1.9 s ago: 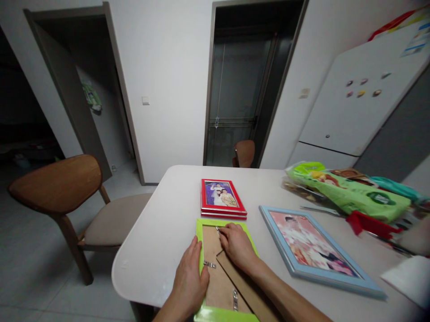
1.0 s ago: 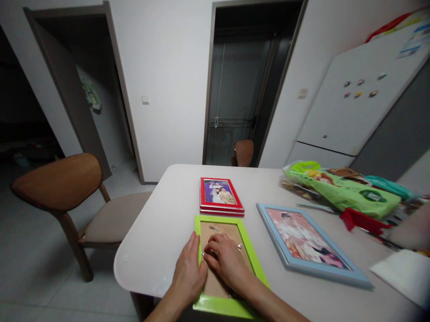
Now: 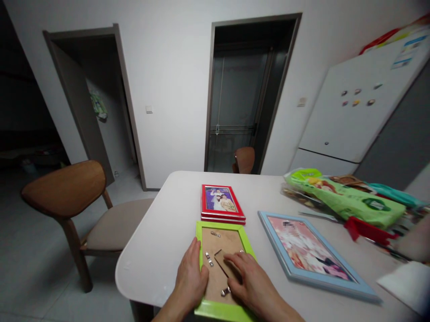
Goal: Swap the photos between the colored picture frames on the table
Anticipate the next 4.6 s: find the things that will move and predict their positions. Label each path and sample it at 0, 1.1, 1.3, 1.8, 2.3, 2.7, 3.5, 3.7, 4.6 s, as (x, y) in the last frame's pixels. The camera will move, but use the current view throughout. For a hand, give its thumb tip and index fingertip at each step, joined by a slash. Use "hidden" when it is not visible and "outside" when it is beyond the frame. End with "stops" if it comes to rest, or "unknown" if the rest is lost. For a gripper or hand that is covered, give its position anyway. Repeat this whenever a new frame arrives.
green picture frame: (226, 267) (239, 273) (242, 269) (238, 268) (238, 268) (218, 257) stops
brown backing board: (224, 266) (168, 262) (172, 263) (164, 261) stops
blue photo of a woman with cream back: hidden (236, 268) (239, 266) (203, 248) (200, 260) (200, 259) (253, 270) (247, 268) (231, 264)
left hand: (202, 267)/(199, 242) (158, 245)/(156, 237) (180, 251)/(175, 232) (195, 258)/(194, 231) (174, 274)/(178, 254) (192, 304)/(203, 265) (219, 273)/(210, 248) (221, 291)/(218, 259) (222, 289)/(225, 262)
right hand: (235, 281)/(225, 259) (257, 256)/(254, 238) (259, 255)/(259, 234) (257, 250)/(259, 232) (261, 255)/(260, 242) (219, 253)/(216, 244) (263, 255)/(252, 240) (256, 254)/(244, 239) (244, 248)/(245, 235)

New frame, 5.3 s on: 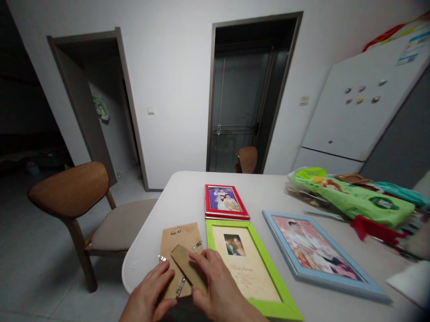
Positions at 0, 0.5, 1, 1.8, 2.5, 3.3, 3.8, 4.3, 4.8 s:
green picture frame: (242, 264) (240, 261) (241, 261) (235, 260) (232, 266) (237, 262) (272, 255) (316, 246) (320, 239)
brown backing board: (183, 259) (240, 260) (242, 261) (233, 260) (230, 266) (237, 260) hidden hidden hidden
blue photo of a woman with cream back: (241, 263) hidden hidden hidden hidden hidden hidden (319, 247) (321, 239)
left hand: (174, 298)/(175, 272) (238, 296)/(241, 285) (247, 319)/(239, 293) (245, 314)/(236, 286) outside/(234, 280) (242, 320)/(236, 293) unknown
right hand: (201, 294)/(188, 258) (268, 292)/(256, 273) (260, 256)/(253, 252) (227, 228)/(229, 233) (223, 236)/(223, 242) (253, 294)/(241, 298) (283, 267)/(272, 255) (325, 252)/(308, 236) (348, 244)/(336, 235)

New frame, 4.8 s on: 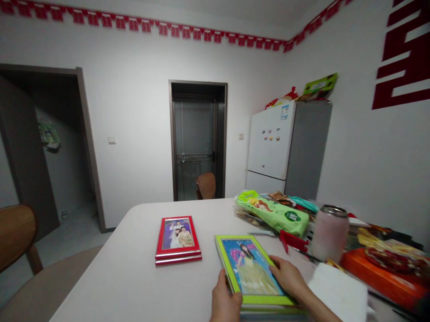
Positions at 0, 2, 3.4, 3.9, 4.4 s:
green picture frame: (250, 267) (243, 274) stops
blue photo of a woman with cream back: (250, 267) (242, 273) stops
red picture frame: (178, 235) outside outside stops
right hand: (274, 265)/(268, 257) outside/(198, 321) (149, 318)/outside (167, 290)/(164, 282) outside/(176, 321)

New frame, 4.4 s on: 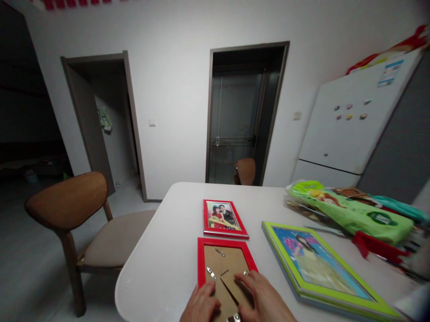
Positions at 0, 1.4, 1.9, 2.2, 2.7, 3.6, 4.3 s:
red picture frame: (228, 284) (237, 275) (238, 283) (237, 286) (241, 288) stops
purple wedding photo with cream back: hidden (229, 269) (202, 280) (204, 283) (201, 275) (247, 285) (242, 288)
brown backing board: (228, 284) (163, 278) stops
left hand: outside/(220, 303) (255, 306)/(255, 269) (174, 302)/(174, 273) (181, 311)/(186, 282) (198, 308)/(209, 275) outside/(228, 293) outside/(238, 304)
right hand: (247, 306)/(234, 280) (253, 262)/(253, 245) (265, 274)/(262, 264) (254, 275)/(251, 262) (216, 260)/(210, 251) (255, 264)/(246, 252) (256, 269)/(254, 262)

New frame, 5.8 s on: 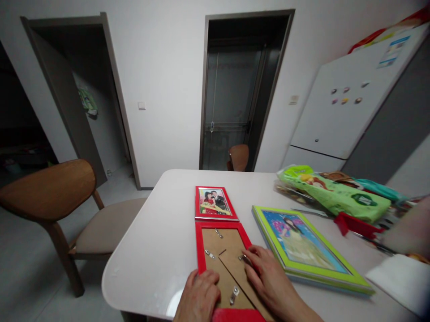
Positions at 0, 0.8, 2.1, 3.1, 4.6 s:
red picture frame: (227, 267) (221, 263) (218, 266) (297, 238) (302, 240)
brown backing board: (227, 267) (220, 264) (216, 266) hidden hidden
red picture frame: (214, 202) (214, 202) (214, 202) (214, 202) (217, 252)
couple photo with white back: (214, 201) (214, 201) (214, 201) (214, 201) (216, 249)
left hand: outside/(220, 300) outside/(213, 303) (212, 303)/(209, 301) (308, 289)/(263, 232) (221, 288)/(218, 274)
right hand: (246, 266)/(240, 260) (234, 305)/(221, 293) (215, 229)/(216, 232) (303, 239)/(287, 229) (250, 258)/(245, 237)

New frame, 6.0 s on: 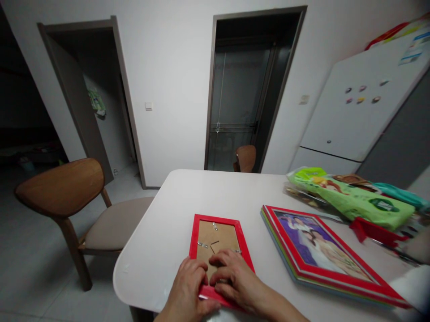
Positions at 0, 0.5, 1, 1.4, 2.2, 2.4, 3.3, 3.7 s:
red picture frame: (220, 256) (219, 256) (219, 259) (221, 259) (218, 255) (217, 256) (225, 257) (232, 261)
brown backing board: (219, 253) (217, 252) (218, 259) (220, 258) (217, 254) (216, 256) (166, 256) (164, 260)
left hand: (218, 305)/(210, 287) (220, 310)/(210, 290) (223, 313)/(210, 294) (224, 311)/(209, 292) unknown
right hand: (218, 285)/(210, 287) (212, 273)/(207, 275) (208, 242)/(204, 242) (240, 250)/(231, 250) (222, 261)/(219, 247) (230, 267)/(223, 251) (254, 256)/(249, 238) (249, 248)/(252, 225)

